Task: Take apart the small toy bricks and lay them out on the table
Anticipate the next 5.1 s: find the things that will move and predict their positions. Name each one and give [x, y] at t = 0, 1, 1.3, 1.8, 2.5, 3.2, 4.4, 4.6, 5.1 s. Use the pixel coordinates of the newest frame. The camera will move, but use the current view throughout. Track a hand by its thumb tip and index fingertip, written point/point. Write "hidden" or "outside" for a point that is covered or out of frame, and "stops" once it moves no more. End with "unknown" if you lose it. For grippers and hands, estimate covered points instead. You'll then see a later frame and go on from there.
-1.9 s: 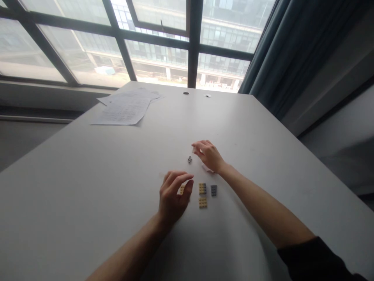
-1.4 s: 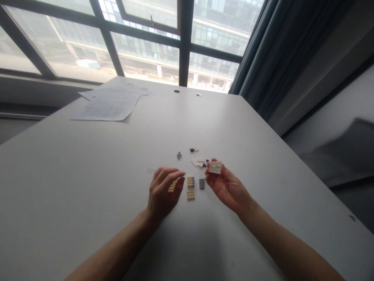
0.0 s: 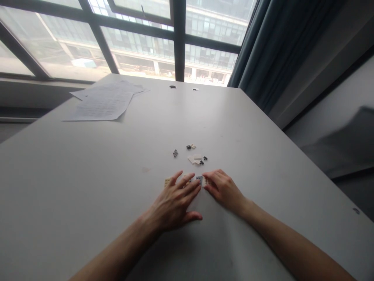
small grey brick: [175, 152] [175, 152] [175, 152] [175, 152] [175, 152] [175, 152] [185, 169] [198, 210] [191, 207]
small grey brick: [175, 155] [175, 155] [175, 155] [175, 155] [175, 155] [175, 155] [185, 171] [198, 213] [212, 279]
left hand: [204, 220]/[203, 188] [203, 215]/[202, 189] [203, 214]/[202, 188] [175, 178]/[175, 172] [147, 167]/[144, 166] [153, 166]/[150, 164] [186, 173]/[188, 172] [196, 209]/[197, 214] [188, 208]/[190, 207]
right hand: [206, 185]/[201, 177] [208, 185]/[204, 175] [208, 184]/[203, 176] [212, 178]/[210, 168] [224, 168]/[223, 166] [217, 173]/[216, 168] [218, 173]/[217, 170] [218, 173]/[216, 171] [215, 276]/[209, 248]

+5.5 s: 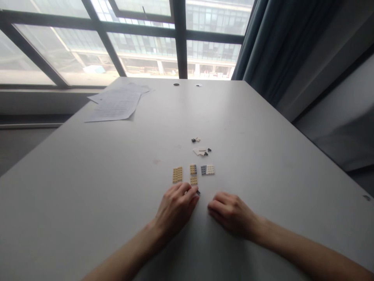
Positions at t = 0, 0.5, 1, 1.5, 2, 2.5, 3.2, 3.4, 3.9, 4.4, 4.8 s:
small grey brick: [198, 193] [199, 194] [197, 191] [198, 191] [197, 190] [197, 191] [199, 191] [199, 191] [200, 192] [200, 193] [204, 182]
small grey brick: [212, 217] [209, 191] [208, 191] [207, 189] [206, 187] [206, 190] [202, 192] [202, 192] [202, 193] [202, 192] [206, 182]
left hand: [197, 196]/[199, 192] [197, 196]/[194, 200] [196, 197]/[194, 199] [195, 195]/[195, 197] [195, 200]/[199, 198] [193, 197]/[194, 199] [196, 197]/[197, 199] [196, 197]/[197, 198] [195, 197]/[199, 196] [195, 198]/[196, 199] [195, 198]/[196, 200]
right hand: [212, 210]/[212, 214] [213, 198]/[205, 191] [211, 195]/[204, 190] [213, 192]/[204, 190] [210, 195]/[207, 200] [212, 192]/[205, 189] [205, 195]/[203, 195] [206, 195]/[203, 193] [205, 196]/[201, 190] [203, 196]/[200, 191] [207, 186]/[204, 182]

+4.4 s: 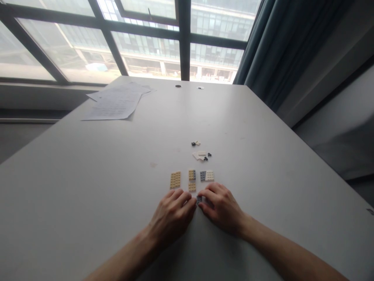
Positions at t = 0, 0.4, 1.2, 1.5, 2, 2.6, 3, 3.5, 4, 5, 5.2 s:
small grey brick: [198, 201] [203, 189] stops
small grey brick: [200, 200] [205, 189] stops
small black pin brick: [209, 155] [209, 155] [209, 155] [209, 155] [214, 158] [223, 179] [216, 206] [214, 204] [207, 202] stops
small black pin brick: [206, 158] [206, 158] [206, 158] [206, 158] [205, 158] [210, 189] [203, 206] [203, 206] [202, 202] stops
left hand: [193, 205]/[194, 207] [193, 205]/[194, 208] [192, 207]/[197, 206] [193, 189]/[195, 187] [206, 159]/[204, 158] [211, 189]/[210, 188] [202, 208]/[202, 209] [202, 208]/[203, 207] [201, 203]/[201, 204] [190, 168]/[190, 163] [186, 148]/[187, 146]
right hand: [202, 204]/[198, 198] [206, 193]/[203, 188] [218, 175]/[215, 167] [212, 157]/[208, 152] [215, 157]/[213, 160] [225, 178]/[222, 182] [221, 206]/[214, 207] [216, 206]/[213, 203] [209, 204]/[205, 200] [216, 172]/[213, 168] [203, 150]/[201, 146]

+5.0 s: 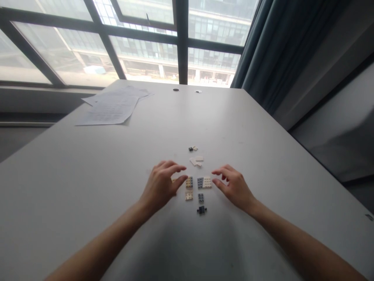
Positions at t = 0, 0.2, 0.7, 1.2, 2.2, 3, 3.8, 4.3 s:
black square brick: [191, 149] [191, 149] [189, 150] [189, 211] stops
smooth white tile: [199, 158] [199, 158] hidden hidden [199, 158] [203, 159] [222, 180] [222, 181]
narrow white tile: [192, 162] [192, 162] hidden hidden [191, 161] [194, 161] [218, 180] [218, 181]
left hand: [187, 176]/[187, 170] [184, 154]/[184, 152] [182, 154]/[183, 152] [182, 214]/[186, 212] [192, 166]/[191, 160] [196, 165]/[196, 160] [219, 185]/[218, 180] [197, 168]/[195, 161]
right hand: [214, 179]/[211, 175] [201, 156]/[199, 152] [190, 152]/[189, 151] [191, 215]/[192, 211] [204, 160]/[197, 158] [206, 164]/[203, 160] [223, 185]/[222, 178] [226, 185]/[222, 174]

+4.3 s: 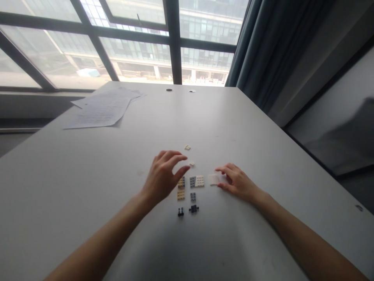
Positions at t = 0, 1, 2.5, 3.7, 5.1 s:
small white brick: [192, 164] [192, 164] [213, 188] stops
small cream clip piece: [188, 147] [188, 147] [188, 147] [187, 153] [210, 169]
left hand: [187, 167]/[186, 160] [151, 175]/[153, 172] [152, 177]/[154, 176] stops
right hand: [218, 183]/[215, 172] [214, 173]/[209, 164] [218, 189]/[215, 192] [191, 154]/[190, 154] [229, 164]/[229, 164]

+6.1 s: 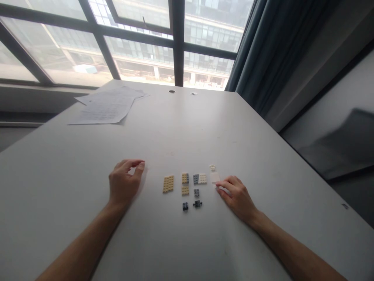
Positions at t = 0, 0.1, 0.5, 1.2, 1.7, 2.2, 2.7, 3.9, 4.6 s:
small cream clip piece: [213, 167] [213, 167] [213, 167] [213, 167] [213, 167] [213, 167] [217, 163] [234, 155] [234, 155]
left hand: [142, 164]/[143, 164] [142, 164]/[143, 164] [142, 165]/[143, 165] [142, 163]/[143, 164] [149, 166]/[149, 163] [166, 181]/[168, 178] [158, 175]/[160, 175] [172, 186]/[175, 173] [171, 188]/[173, 177]
right hand: [219, 189]/[215, 187] [220, 189]/[217, 188] [219, 189]/[217, 187] [232, 179]/[232, 180] [232, 179]/[230, 180] [227, 177]/[217, 172] [226, 169]/[215, 165] [231, 178]/[224, 171] [231, 180]/[225, 175]

